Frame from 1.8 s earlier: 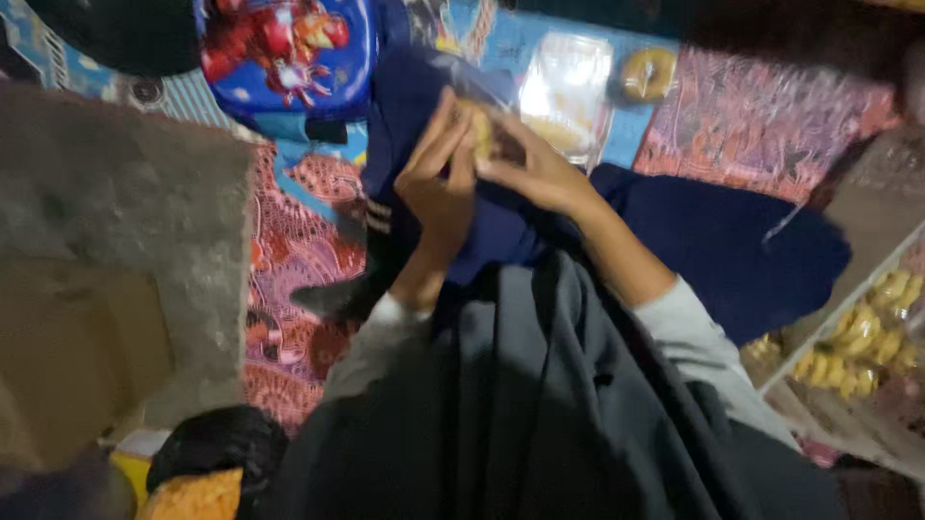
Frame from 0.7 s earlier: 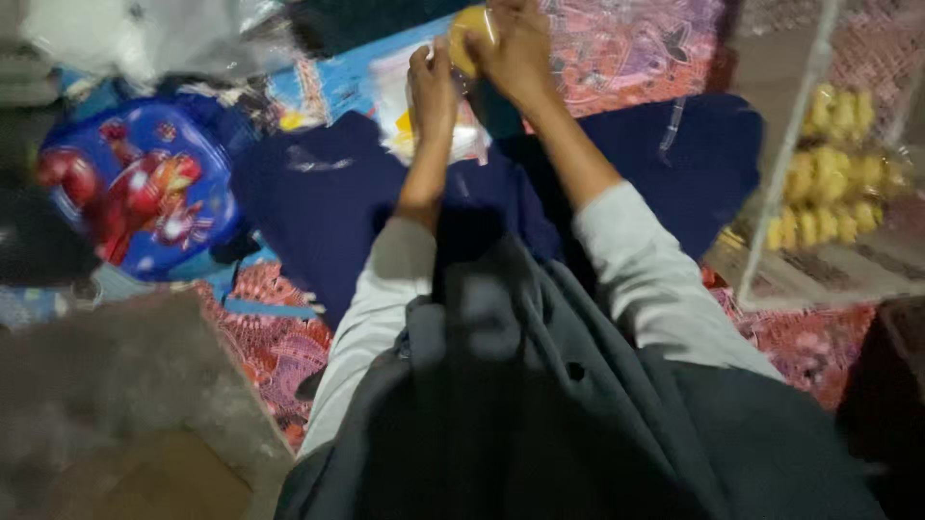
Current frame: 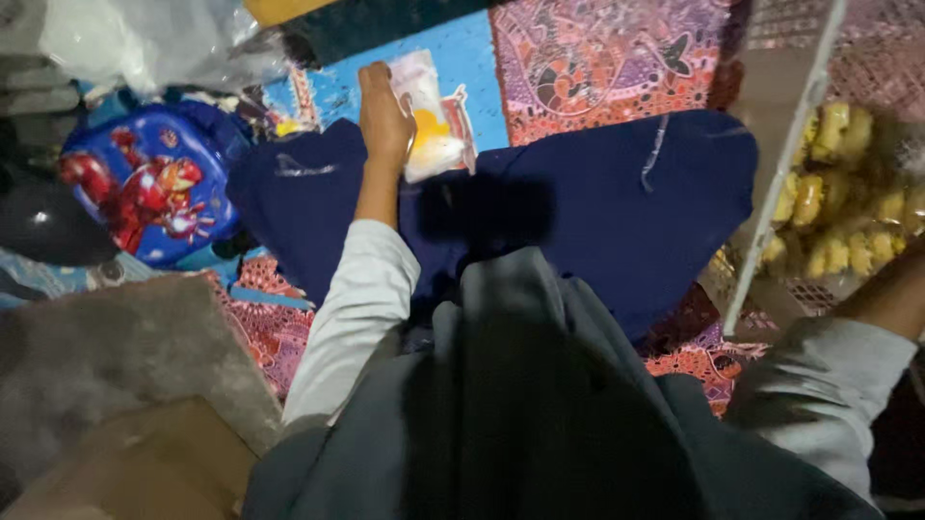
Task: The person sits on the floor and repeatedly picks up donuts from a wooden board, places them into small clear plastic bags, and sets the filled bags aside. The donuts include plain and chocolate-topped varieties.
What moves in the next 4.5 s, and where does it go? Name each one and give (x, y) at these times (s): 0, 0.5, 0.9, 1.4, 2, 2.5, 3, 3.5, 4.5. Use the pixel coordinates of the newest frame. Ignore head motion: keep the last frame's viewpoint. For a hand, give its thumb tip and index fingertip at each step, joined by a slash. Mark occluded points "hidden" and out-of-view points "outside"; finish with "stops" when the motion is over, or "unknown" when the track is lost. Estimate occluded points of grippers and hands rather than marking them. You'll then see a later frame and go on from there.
chocolate sprinkle donut: hidden hidden hidden hidden outside (253, 16) (253, 213) (297, 296) (301, 272)
small clear bag with yellow logo: hidden hidden (371, 116) (288, 26) outside (221, 0) (239, 209) (291, 291) (293, 268)
left hand: (408, 93)/(394, 71) (390, 104)/(389, 99) (352, 96)/(309, 59) (271, 19)/outside outside (287, 48)/outside (331, 226)/(297, 209) (279, 262)/(295, 250) (254, 272)/(270, 255)
right hand: (849, 100)/(865, 89) (667, 36)/outside (391, 98)/(381, 77) (362, 56)/(353, 19) outside (300, 53)/outside (295, 202)/(257, 162) (284, 302)/(251, 294) (289, 230)/(293, 229)

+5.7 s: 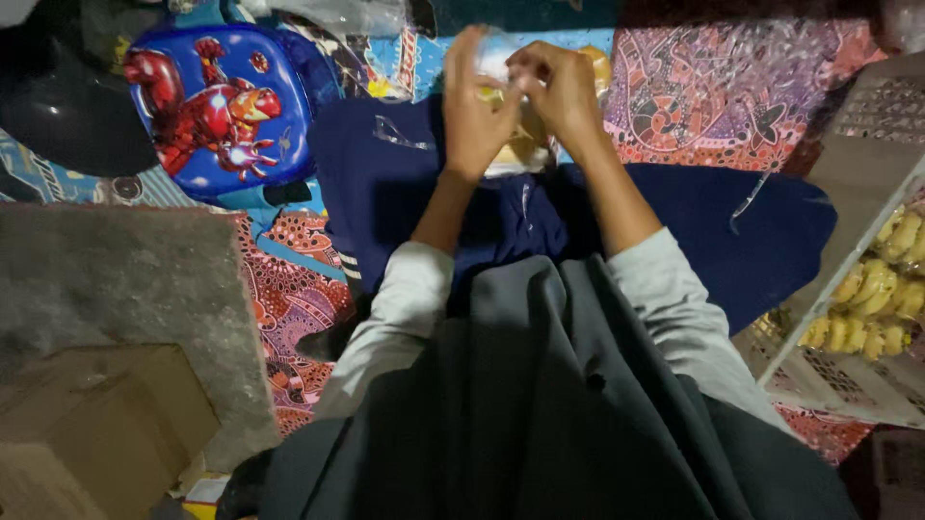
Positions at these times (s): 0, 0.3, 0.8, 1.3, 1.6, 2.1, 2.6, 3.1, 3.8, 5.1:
chocolate sprinkle donut: hidden hidden hidden hidden outside (311, 71) (349, 210) (338, 194) (337, 129) (592, 56)
small clear bag with yellow logo: (499, 75) (505, 74) outside outside outside (288, 59) (341, 183) (324, 182) (339, 130) (592, 54)
left hand: (514, 79)/(491, 43) (496, 54)/(486, 25) outside outside outside (372, 127)/(311, 83) (319, 154)/(330, 141) (304, 181)/(316, 159) (326, 173)/(336, 181) (503, 42)/(490, 8)
right hand: (517, 67)/(514, 54) (525, 63)/(530, 23) unknown

